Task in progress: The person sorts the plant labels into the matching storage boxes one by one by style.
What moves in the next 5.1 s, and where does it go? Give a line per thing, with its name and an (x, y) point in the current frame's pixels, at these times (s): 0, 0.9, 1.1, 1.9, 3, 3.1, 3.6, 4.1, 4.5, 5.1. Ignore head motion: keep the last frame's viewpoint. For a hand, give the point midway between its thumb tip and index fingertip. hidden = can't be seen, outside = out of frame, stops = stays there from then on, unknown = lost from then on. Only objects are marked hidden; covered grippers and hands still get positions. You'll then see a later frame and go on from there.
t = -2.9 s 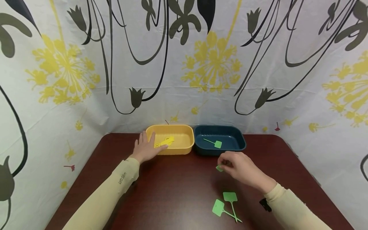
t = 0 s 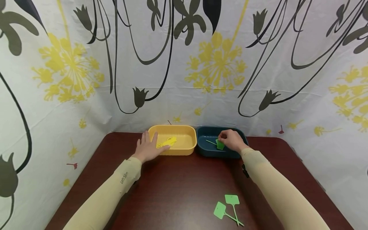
right hand: (222, 140) (223, 141) (223, 140) (219, 138) (217, 148) (217, 150) (216, 165) (219, 184) (220, 197) (219, 209)

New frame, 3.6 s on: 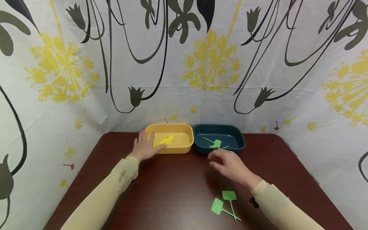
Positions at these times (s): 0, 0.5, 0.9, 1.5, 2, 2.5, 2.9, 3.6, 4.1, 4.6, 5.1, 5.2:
green plant label: (217, 206) (217, 206) (217, 206) (217, 205) (218, 205) (218, 206) (218, 206) (222, 206) (223, 201) (225, 186) (224, 167) (223, 165)
right hand: (212, 162) (216, 180) (216, 193) (217, 206) (219, 204) (218, 206) (219, 209) (222, 210) (221, 206) (223, 188) (223, 168) (222, 165)

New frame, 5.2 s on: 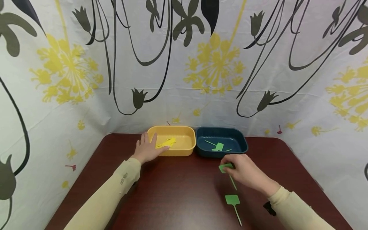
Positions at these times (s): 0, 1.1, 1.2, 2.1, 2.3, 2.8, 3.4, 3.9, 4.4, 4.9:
green plant label: (226, 168) (222, 133) (221, 132) (217, 132) (217, 133) (216, 138) (212, 142) stops
right hand: (225, 169) (223, 133) (222, 132) (221, 131) (221, 133) (222, 135) (222, 135) (222, 134) (219, 136) (218, 141)

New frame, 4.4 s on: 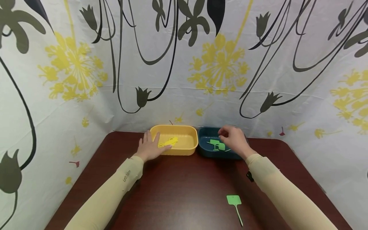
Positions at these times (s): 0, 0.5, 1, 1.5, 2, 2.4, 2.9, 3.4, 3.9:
right hand: (222, 136) (221, 141) (221, 150) (223, 166) (228, 182) (230, 194) (232, 203) (237, 205) (236, 203)

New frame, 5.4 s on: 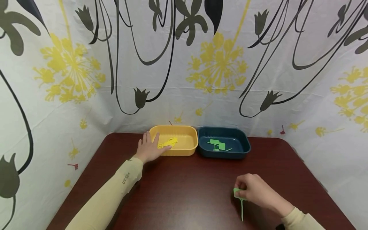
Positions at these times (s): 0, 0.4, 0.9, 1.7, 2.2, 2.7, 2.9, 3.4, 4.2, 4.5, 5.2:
green plant label: (239, 194) (238, 176) (234, 155) (235, 135) (233, 131) (229, 133) (228, 135) (226, 138) (225, 145) stops
right hand: (238, 193) (237, 175) (236, 154) (238, 134) (237, 130) (233, 132) (231, 134) (231, 138) (233, 141) (231, 137) (225, 130)

